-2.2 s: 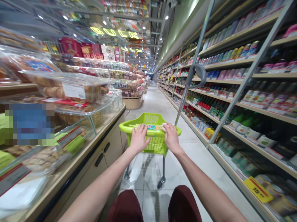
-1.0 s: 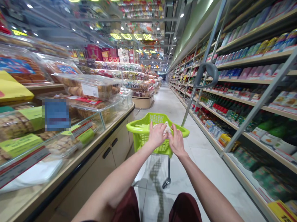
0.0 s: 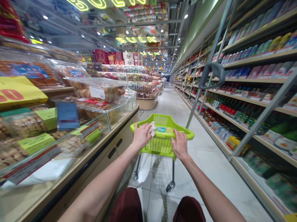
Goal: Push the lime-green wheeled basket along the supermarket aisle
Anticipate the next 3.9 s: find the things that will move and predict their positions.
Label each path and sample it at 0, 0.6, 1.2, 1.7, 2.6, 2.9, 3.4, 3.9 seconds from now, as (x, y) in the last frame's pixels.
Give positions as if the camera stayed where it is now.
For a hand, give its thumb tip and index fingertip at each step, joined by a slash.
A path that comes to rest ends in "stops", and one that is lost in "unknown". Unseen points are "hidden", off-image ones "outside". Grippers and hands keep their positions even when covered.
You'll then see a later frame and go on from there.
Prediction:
lime-green wheeled shopping basket: (160, 135) (160, 136) (159, 137) (161, 135) (163, 135) (167, 135) (166, 138) (168, 148)
small white patterned cloth: (153, 129) (150, 127) (147, 122) (164, 128) (156, 128) (170, 133) (177, 140) (182, 146)
left hand: (151, 134)/(154, 127) (148, 133)/(152, 125) (145, 128)/(148, 120) (162, 133)/(164, 128) (153, 129)/(153, 129) (164, 138)/(166, 135) (170, 144)/(174, 139) (177, 151)/(181, 145)
right hand: (173, 139)/(174, 129) (173, 139)/(173, 130) (164, 133)/(160, 128) (173, 136)/(173, 128) (178, 136)/(176, 129) (190, 134)/(187, 129) (183, 145)/(177, 139) (203, 155)/(198, 147)

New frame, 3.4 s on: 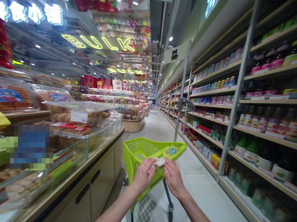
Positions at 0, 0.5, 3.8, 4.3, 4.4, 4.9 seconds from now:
lime-green wheeled shopping basket: (149, 162) (152, 174) hidden hidden hidden (145, 175)
small white patterned cloth: (160, 162) (165, 168) outside outside outside outside
left hand: (153, 167)/(157, 162) (160, 174)/(164, 168) outside unknown
right hand: (166, 167)/(160, 161) (183, 176)/(180, 168) unknown

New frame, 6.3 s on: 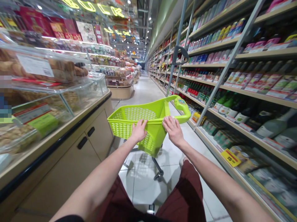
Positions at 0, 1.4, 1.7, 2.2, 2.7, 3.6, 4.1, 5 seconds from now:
lime-green wheeled shopping basket: (146, 125) (146, 129) (146, 132) (146, 132) (146, 132) (147, 131) (148, 130) (149, 130)
small white patterned cloth: hidden (155, 122) (153, 126) (153, 121) (144, 121) (139, 130) (138, 131) (125, 132)
left hand: (145, 131)/(147, 120) (146, 130)/(147, 126) (156, 130)/(153, 126) (143, 123)/(141, 116) (143, 119)/(147, 116) (138, 131)/(140, 125) (137, 131)/(140, 126) (121, 134)/(126, 127)
right hand: (169, 129)/(162, 123) (158, 128)/(155, 119) (155, 127)/(157, 121) (171, 115)/(172, 116) (147, 133)/(143, 126) (173, 126)/(170, 121) (170, 127)/(167, 123) (158, 133)/(156, 128)

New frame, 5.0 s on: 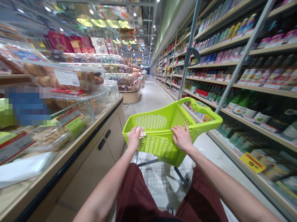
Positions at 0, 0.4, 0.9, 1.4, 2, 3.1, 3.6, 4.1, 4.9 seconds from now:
small white patterned cloth: (142, 134) (165, 135) (162, 144) (193, 127) (179, 131) (149, 136) (138, 146) (144, 143) (160, 136)
left hand: (138, 135)/(142, 129) (165, 142)/(163, 128) (165, 143)/(164, 140) (161, 139)/(159, 129) (147, 146)/(147, 134) (143, 146)/(144, 144) (127, 158)/(127, 152) (136, 156)/(135, 148) (150, 156)/(150, 145)
right hand: (175, 134)/(171, 129) (166, 138)/(165, 131) (165, 155)/(163, 143) (193, 136)/(186, 130) (178, 139)/(172, 134) (151, 142)/(146, 139) (136, 154)/(133, 153) (144, 152)/(141, 151) (162, 146)/(156, 143)

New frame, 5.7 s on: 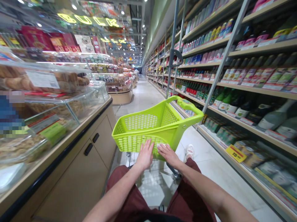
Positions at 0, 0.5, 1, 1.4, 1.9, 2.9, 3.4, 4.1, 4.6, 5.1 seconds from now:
lime-green wheeled shopping basket: (152, 128) (151, 130) (152, 131) (151, 129) (154, 126) (159, 123) (160, 125) (163, 124) (163, 122) (161, 122)
small white patterned cloth: (161, 147) (163, 123) (175, 120) (165, 122) (163, 122) (165, 130) (170, 133) (173, 136) (174, 134) (174, 134)
left hand: (150, 155)/(154, 143) (137, 143)/(136, 132) (132, 145)/(131, 133) (133, 144)/(131, 133) (136, 146)/(134, 134) (142, 147)/(144, 135) (143, 145)/(144, 134) (149, 150)/(151, 137) (151, 148)/(152, 135) (148, 146)/(152, 136)
right hand: (162, 153)/(157, 151) (166, 130)/(160, 126) (179, 126)/(173, 121) (166, 126)/(161, 122) (164, 127)/(159, 124) (168, 134)/(162, 130) (172, 142)/(167, 135) (174, 143)/(169, 136) (174, 141)/(170, 135) (175, 140)/(170, 136)

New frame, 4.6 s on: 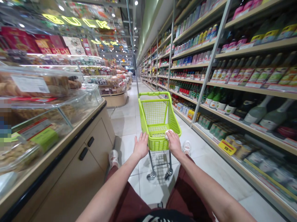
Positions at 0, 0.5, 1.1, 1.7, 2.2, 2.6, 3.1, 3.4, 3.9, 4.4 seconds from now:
lime-green wheeled shopping basket: (158, 122) (155, 122) (154, 122) (157, 121) (157, 121) (155, 123) (155, 123) (154, 123) (152, 127) (148, 126)
small white patterned cloth: (168, 133) (168, 133) (157, 141) (169, 138) (174, 138) (172, 148) (153, 135) (167, 134) (173, 131) (156, 140)
left hand: (147, 148)/(148, 135) (144, 146)/(148, 136) (139, 146)/(145, 137) (154, 150)/(157, 139) (155, 149)/(158, 137) (148, 149)/(150, 137) (144, 149)/(146, 137) (143, 147)/(146, 139) (153, 154)/(156, 142) (152, 147)/(153, 138)
right hand: (169, 140)/(165, 134) (170, 139)/(165, 135) (159, 151)/(153, 147) (171, 146)/(166, 141) (178, 145)/(173, 139) (176, 152)/(172, 145) (155, 142)/(150, 138) (170, 139)/(165, 135) (176, 134)/(172, 131) (161, 147)/(154, 142)

